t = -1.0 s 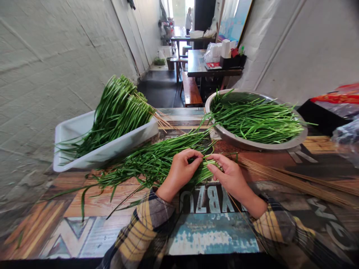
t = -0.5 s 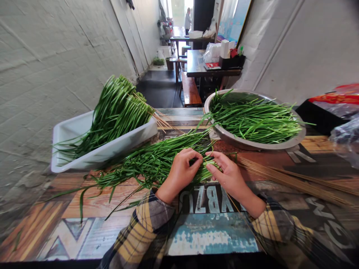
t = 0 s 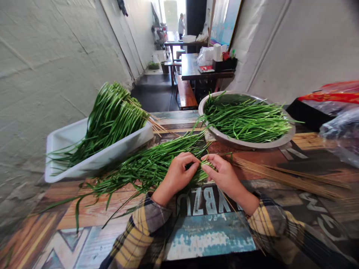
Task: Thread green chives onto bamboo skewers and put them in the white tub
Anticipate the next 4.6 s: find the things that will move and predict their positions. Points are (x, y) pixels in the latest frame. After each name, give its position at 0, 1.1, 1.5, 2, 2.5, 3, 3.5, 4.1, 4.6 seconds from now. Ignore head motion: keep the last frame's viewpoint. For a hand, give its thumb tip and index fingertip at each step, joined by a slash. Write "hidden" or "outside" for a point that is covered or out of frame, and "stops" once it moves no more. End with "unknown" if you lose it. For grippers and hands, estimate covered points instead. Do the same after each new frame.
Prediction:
bunch of green chives: (197, 175) (200, 172) (201, 173) (199, 175) (192, 166) (191, 164) (191, 165) (192, 166) (199, 177)
bamboo skewer: (222, 193) (261, 213) (257, 218) (237, 207) (237, 207) (223, 192) (222, 194) (225, 196) (224, 198)
left hand: (199, 163)/(201, 168) (200, 162)/(199, 166) (200, 164)/(200, 169) (202, 165)/(200, 171) (192, 156)/(193, 160) (192, 155)/(190, 165) (195, 158)/(189, 170) (195, 158)/(190, 170) (201, 165)/(202, 163)
right hand: (203, 166)/(202, 161) (209, 160)/(207, 161) (209, 159)/(208, 161) (214, 155)/(212, 159) (216, 155)/(213, 162) (203, 171)/(200, 177) (204, 170)/(202, 179) (206, 162)/(203, 173) (204, 161)/(204, 168)

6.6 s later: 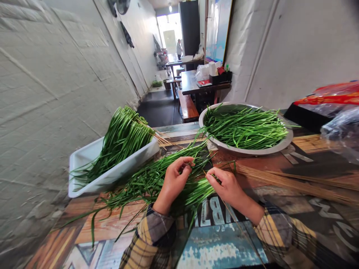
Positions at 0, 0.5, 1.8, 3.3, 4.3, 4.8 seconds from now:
left hand: (191, 166)/(194, 161) (200, 170)/(202, 170) (203, 171)/(204, 175) (205, 174)/(204, 181) (197, 168)/(200, 170) (194, 173)/(196, 168)
right hand: (209, 175)/(208, 181) (209, 177)/(206, 180) (209, 178)/(203, 176) (206, 178)/(208, 178) (207, 176)/(207, 173) (206, 176)/(206, 177)

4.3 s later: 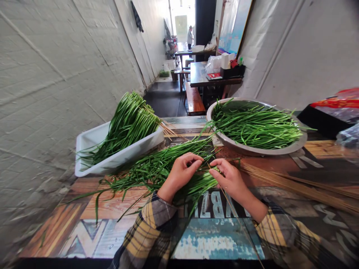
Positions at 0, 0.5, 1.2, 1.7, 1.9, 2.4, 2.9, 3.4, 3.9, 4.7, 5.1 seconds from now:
left hand: (202, 161)/(204, 163) (197, 166)/(199, 161) (198, 162)/(202, 157) (201, 161)/(205, 157) (202, 159)/(205, 155) (208, 164)/(209, 166) stops

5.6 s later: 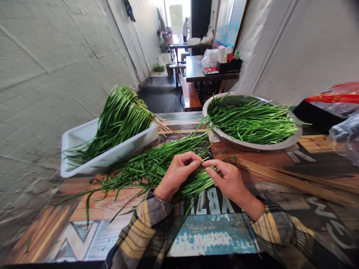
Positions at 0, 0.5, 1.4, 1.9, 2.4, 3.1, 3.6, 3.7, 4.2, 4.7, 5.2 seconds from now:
left hand: (203, 162)/(202, 166) (204, 163)/(201, 168) (192, 153)/(194, 154) (193, 159)/(194, 157) (195, 157)/(196, 155) (201, 161)/(202, 162) (203, 161)/(203, 164) (203, 162)/(203, 165) (202, 161)/(202, 164) (202, 162)/(201, 166) (205, 164)/(204, 169)
right hand: (208, 168)/(203, 166) (207, 169)/(205, 166) (207, 166)/(207, 165) (206, 166)/(204, 162) (207, 166)/(203, 162) (208, 167)/(202, 164) (207, 167)/(202, 164) (207, 167)/(202, 165) (207, 167)/(203, 164) (207, 166)/(209, 161) (206, 166)/(206, 159)

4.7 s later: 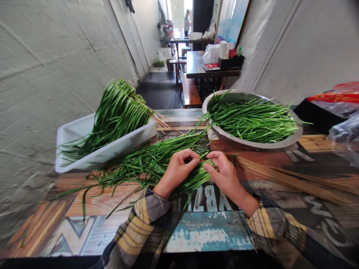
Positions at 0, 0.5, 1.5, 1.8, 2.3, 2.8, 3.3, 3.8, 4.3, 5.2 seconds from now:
left hand: (200, 159)/(199, 163) (203, 162)/(202, 167) (201, 161)/(200, 169) (179, 146)/(179, 139) (181, 151)/(184, 149) (178, 150)/(179, 154) (185, 152)/(188, 152) (196, 158)/(198, 160) (197, 157)/(199, 160) (198, 158)/(201, 160)

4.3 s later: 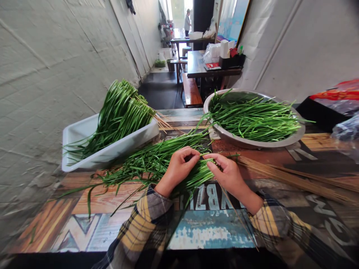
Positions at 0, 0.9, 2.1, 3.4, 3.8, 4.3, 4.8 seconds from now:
bunch of green chives: (196, 175) (197, 174) (198, 174) (188, 140) (185, 154) (201, 141) (255, 139)
bamboo skewer: (226, 193) (226, 192) (227, 193) (262, 118) (285, 111) (353, 86) hidden
left hand: (199, 156)/(201, 159) (200, 157)/(203, 159) (204, 160)/(206, 162) (164, 170)/(165, 147) (157, 148)/(149, 105) (195, 176)/(190, 160) unknown
right hand: (208, 163)/(203, 159) (209, 163)/(203, 159) (209, 160)/(207, 155) (247, 112)/(231, 120) (269, 107)/(240, 116) (337, 79)/(281, 100) unknown

